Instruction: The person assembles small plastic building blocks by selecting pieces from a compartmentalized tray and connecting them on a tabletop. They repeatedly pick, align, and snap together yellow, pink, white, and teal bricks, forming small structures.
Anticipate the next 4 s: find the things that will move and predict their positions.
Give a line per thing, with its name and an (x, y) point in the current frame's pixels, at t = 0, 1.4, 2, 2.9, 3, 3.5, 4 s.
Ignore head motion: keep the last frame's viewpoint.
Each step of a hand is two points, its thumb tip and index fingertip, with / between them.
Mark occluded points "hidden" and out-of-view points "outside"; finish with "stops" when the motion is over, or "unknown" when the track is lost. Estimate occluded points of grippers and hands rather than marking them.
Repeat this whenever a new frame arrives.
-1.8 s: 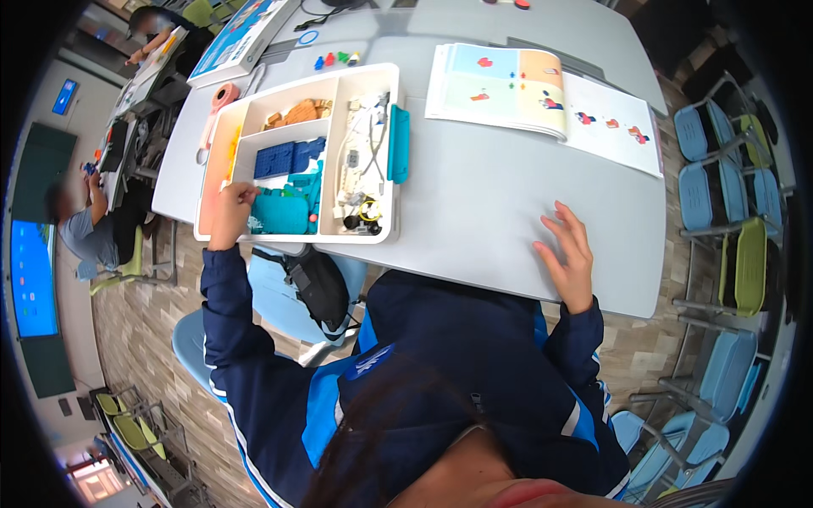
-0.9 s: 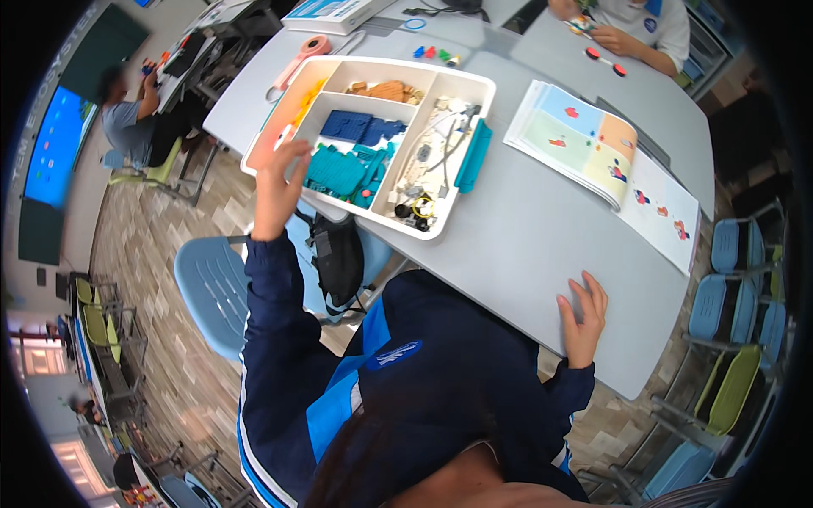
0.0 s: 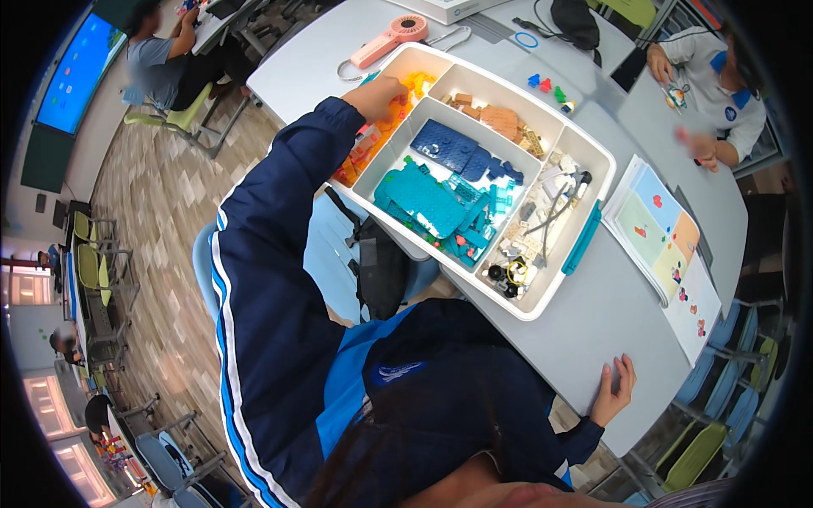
left hand: (392, 114)/(403, 102) (576, 338)/(594, 342) (400, 210)/(408, 192) (403, 100)/(404, 85) (402, 99)/(402, 81) (374, 126)/(371, 121) (374, 122)/(380, 117)
right hand: (609, 369)/(618, 362) (586, 349)/(603, 337) (584, 351)/(602, 335) (612, 349)/(623, 338) (612, 348)/(623, 337) (616, 349)/(633, 337) (616, 349)/(633, 336)

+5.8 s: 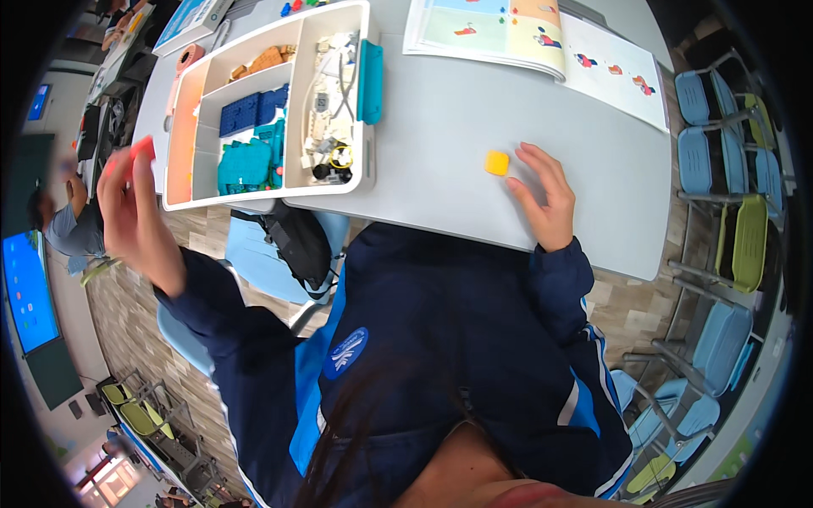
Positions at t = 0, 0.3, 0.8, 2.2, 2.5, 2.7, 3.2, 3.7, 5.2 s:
small pink brick: (142, 149) (485, 136) (476, 147) (477, 158) (475, 155) (475, 155) (490, 155) (492, 161) (496, 162)
small pink brick: (112, 163) (502, 155) (493, 143) (511, 144) (512, 144) (512, 147) (513, 162) stops
left hand: (141, 155)/(142, 145) (499, 165)/(506, 151) (480, 154)/(480, 129) (462, 156)/(479, 138) (475, 165)/(469, 142) (475, 165)/(469, 146) (486, 164)/(489, 151) (490, 168)/(490, 156) (487, 167)/(497, 157)
right hand: (511, 181)/(521, 152) (524, 183)/(526, 145) (507, 153)/(503, 133) (518, 152)/(512, 131) (518, 154)/(516, 135) (519, 155)/(519, 138) (518, 172)/(519, 157) stops

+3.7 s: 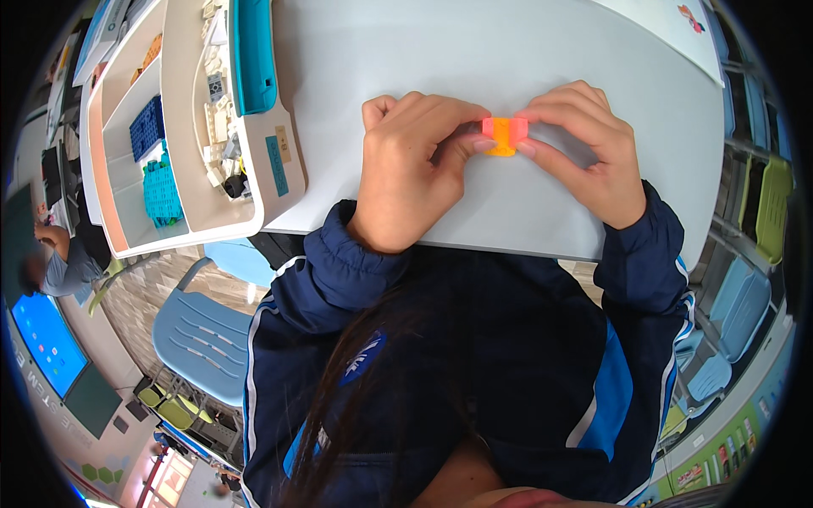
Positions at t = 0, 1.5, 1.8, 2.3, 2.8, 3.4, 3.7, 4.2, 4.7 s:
yellow rounded square plate: (502, 137) (507, 141) (507, 140) (504, 138) (505, 137) (496, 105) (497, 108) outside (420, 6)
small pink brick: (488, 128) (495, 128) (492, 124) (488, 123) (490, 121) (482, 92) (482, 92) outside outside
small pink brick: (518, 131) (521, 129) (520, 128) (516, 125) (518, 123) (512, 94) (513, 93) outside outside
left hand: (485, 139)/(484, 120) (481, 135)/(496, 120) (481, 133)/(494, 118) (483, 135)/(489, 121) (487, 135)/(491, 125) (464, 92)/(465, 67) (452, 124)/(472, 105) (390, 32)/outside (393, 42)/(400, 9)
right hand: (529, 143)/(528, 122) (533, 141)/(529, 118) (534, 142)/(527, 119) (530, 141)/(520, 116) (526, 140)/(516, 116) (528, 101)/(528, 61) (513, 125)/(520, 101) (446, 13)/outside (449, 27)/(445, 12)

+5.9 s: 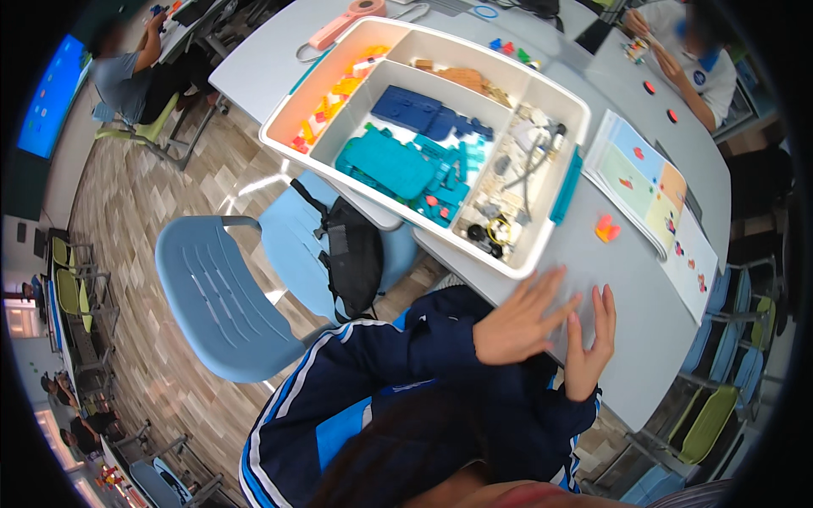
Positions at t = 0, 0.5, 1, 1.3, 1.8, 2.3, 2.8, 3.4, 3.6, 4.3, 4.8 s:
long yellow plate: hidden hidden hidden hidden (490, 223) (608, 323) (598, 330) (596, 334) (597, 331) (609, 307) hidden
long yellow plate: hidden hidden hidden hidden (495, 222) (610, 325) (600, 331) (598, 336) (599, 333) (613, 308) hidden
left hand: (551, 340)/(574, 290) (331, 156)/(336, 125) (295, 124)/(309, 110) (304, 141)/(316, 137) (468, 243)/(480, 207) (608, 336)/(613, 314) (593, 331)/(599, 322) (593, 335)/(598, 326) (594, 333)/(600, 324) (607, 306)/(614, 300) (595, 304)/(609, 283)
right hand: (578, 317)/(594, 289) (496, 246)/(483, 203) (485, 217)/(457, 179) (484, 227)/(461, 191) (530, 289)/(551, 243) (592, 346)/(628, 311) (594, 343)/(617, 315) (587, 351)/(613, 318) (589, 347)/(612, 315) (598, 195)/(590, 159) (495, 148)/(484, 139)

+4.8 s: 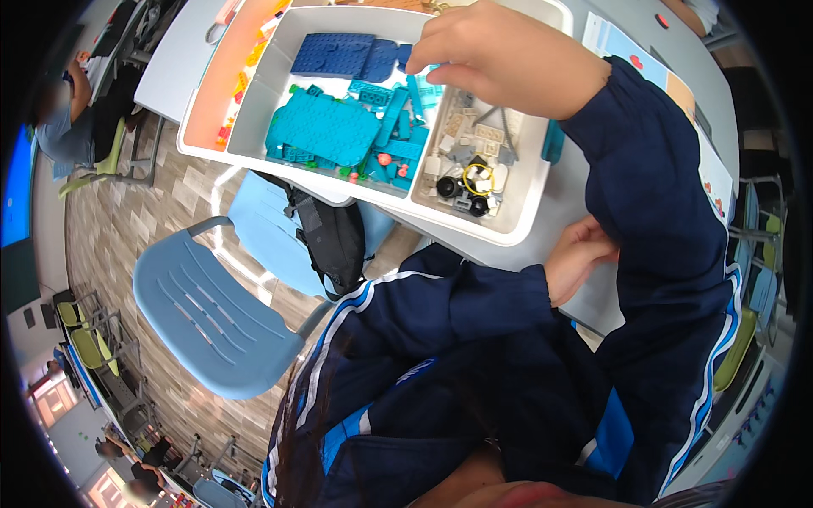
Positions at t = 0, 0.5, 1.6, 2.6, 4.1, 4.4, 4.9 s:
teal brick separator: (393, 116) (391, 103) (661, 247) (641, 248) (638, 247) (639, 245) (650, 245)
left hand: (609, 247)/(623, 219) (593, 225)/(603, 198) (621, 264)/(626, 252) (614, 272)/(610, 272) (617, 275)/(616, 268) (616, 275)/(618, 266) (613, 269)/(619, 254)
right hand: (450, 77)/(433, 68) (417, 90)/(395, 82) (653, 250)/(653, 233) (634, 247)/(636, 242) (631, 244)/(634, 240) (629, 243)/(633, 239) (646, 243)/(646, 237)

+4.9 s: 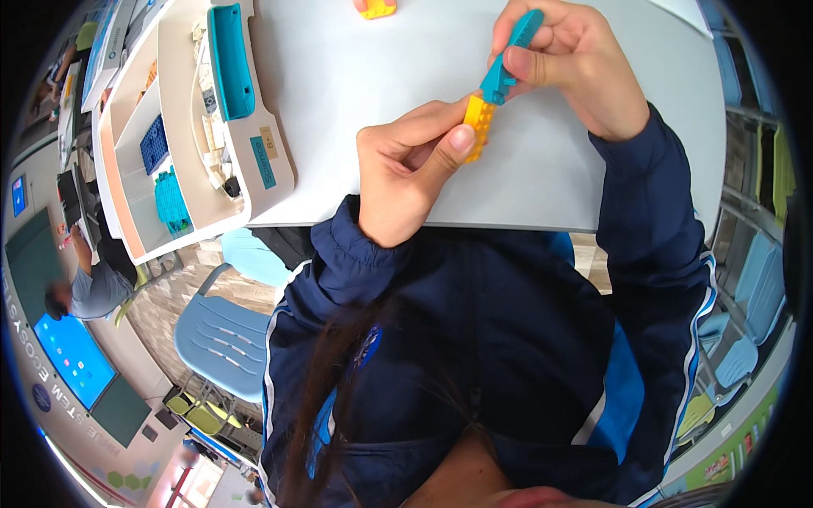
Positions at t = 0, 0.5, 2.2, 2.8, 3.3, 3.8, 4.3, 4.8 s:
long yellow plate: (474, 127) (439, 94) (399, 73) (370, 87) (393, 92) (101, 295) (149, 205) hidden
long yellow plate: (480, 128) (442, 89) (441, 197) (447, 178) (489, 58) (494, 63) stops
teal brick separator: (511, 57) (506, 66) (501, 54) (500, 179) (547, 78) (611, 97) (624, 89) (439, 43)
left hand: (473, 131)/(485, 101) (437, 97)/(431, 62) (402, 76)/(412, 52) (354, 82)/(373, 57) (382, 86)/(383, 52) (119, 313)/(82, 264) (153, 206)/(138, 192) (163, 202)/(158, 193)
right hand: (506, 58)/(503, 50) (497, 62)/(483, 56) (504, 49)/(491, 48) (477, 170)/(464, 158) (510, 67)/(508, 55) (564, 64)/(572, 40) (582, 52)/(585, 41) (392, 49)/(384, 24)

